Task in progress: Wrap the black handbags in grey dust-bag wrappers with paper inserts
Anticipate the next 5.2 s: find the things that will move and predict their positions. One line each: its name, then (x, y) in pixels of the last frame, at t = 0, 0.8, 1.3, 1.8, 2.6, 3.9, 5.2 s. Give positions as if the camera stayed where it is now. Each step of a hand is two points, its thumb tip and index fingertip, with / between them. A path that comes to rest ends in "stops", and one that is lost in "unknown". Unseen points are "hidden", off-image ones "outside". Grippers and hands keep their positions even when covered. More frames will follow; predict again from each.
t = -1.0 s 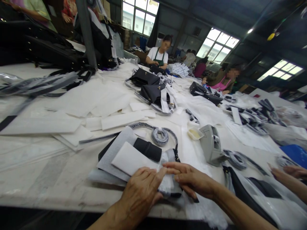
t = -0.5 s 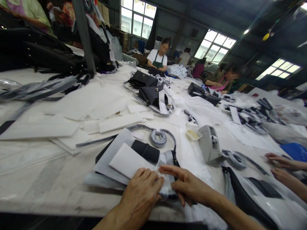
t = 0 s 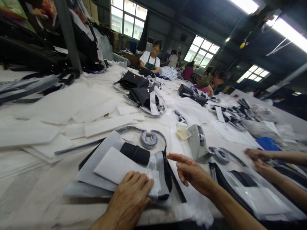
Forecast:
black handbag in grey wrapper with white insert: (122, 169) (120, 167) (122, 168) (125, 170) (125, 172) (123, 168) (128, 171)
strip of clear tape: hidden hidden (210, 149) (206, 164) (149, 179) hidden hidden
left hand: (148, 197)/(152, 184) (140, 192)/(153, 181) (142, 191)/(152, 182) (148, 198)/(152, 184) (151, 199)/(153, 182) (151, 197)/(150, 187) (109, 177)/(116, 163)

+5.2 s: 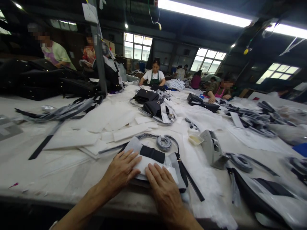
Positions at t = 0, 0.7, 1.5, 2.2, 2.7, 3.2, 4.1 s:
left hand: (137, 169)/(141, 158) (131, 183)/(140, 172) (126, 177)/(138, 171) unknown
right hand: (154, 185)/(146, 170) (150, 179)/(139, 171) unknown

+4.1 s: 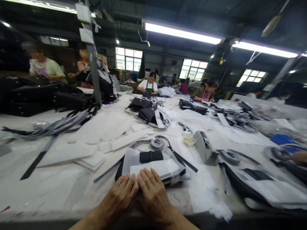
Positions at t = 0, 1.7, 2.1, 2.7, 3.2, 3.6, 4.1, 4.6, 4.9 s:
black handbag in grey wrapper with white insert: (151, 166) hidden (142, 151) (150, 142) (150, 145) (151, 164) (151, 164) (150, 161) (151, 161)
right hand: (136, 192)/(137, 176) (185, 145)/(185, 146) (164, 166)/(167, 154) (147, 176)/(143, 166) (150, 157)/(149, 153) unknown

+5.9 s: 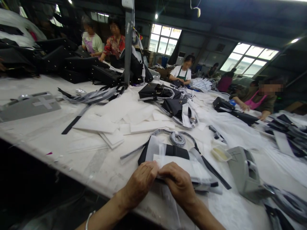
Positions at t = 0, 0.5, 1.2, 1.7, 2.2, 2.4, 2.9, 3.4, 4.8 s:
strip of clear tape: (160, 160) (159, 163) (159, 166) (161, 166) (163, 164) (162, 165) (161, 160) (160, 160) hidden
left hand: (154, 174)/(161, 166) (155, 175)/(163, 169) (153, 173)/(161, 168) (154, 175)/(162, 171) (157, 176)/(164, 171) (159, 179)/(164, 176) (165, 182)/(161, 176) (156, 166)/(157, 173) (161, 182)/(168, 174)
right hand: (165, 173)/(160, 176) (170, 151)/(168, 152) (176, 192)/(173, 195) (171, 198)/(170, 206) (157, 215)/(157, 221) (161, 198)/(154, 198) (164, 170)/(162, 176) (161, 166)/(161, 168) (265, 177)/(265, 185)

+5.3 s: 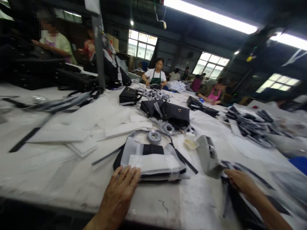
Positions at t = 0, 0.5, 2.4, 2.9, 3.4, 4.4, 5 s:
black handbag in grey wrapper with white insert: (150, 162) (151, 162) (148, 164) (144, 155) (183, 166) (259, 193) (259, 193)
strip of clear tape: (224, 169) (199, 161) hidden hidden hidden hidden hidden
left hand: (131, 181)/(140, 171) (133, 180)/(138, 171) (146, 134)/(146, 130) (151, 134)/(148, 130) unknown
right hand: (222, 167)/(229, 177) (191, 165)/(196, 171) unknown

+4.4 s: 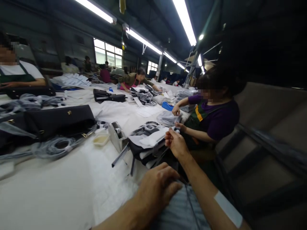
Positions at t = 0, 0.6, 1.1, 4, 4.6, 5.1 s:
black handbag with gold clasp: (61, 123) (61, 123) (61, 123) hidden outside outside
left hand: (176, 183)/(179, 180) outside unknown
right hand: (168, 127)/(168, 134) outside unknown

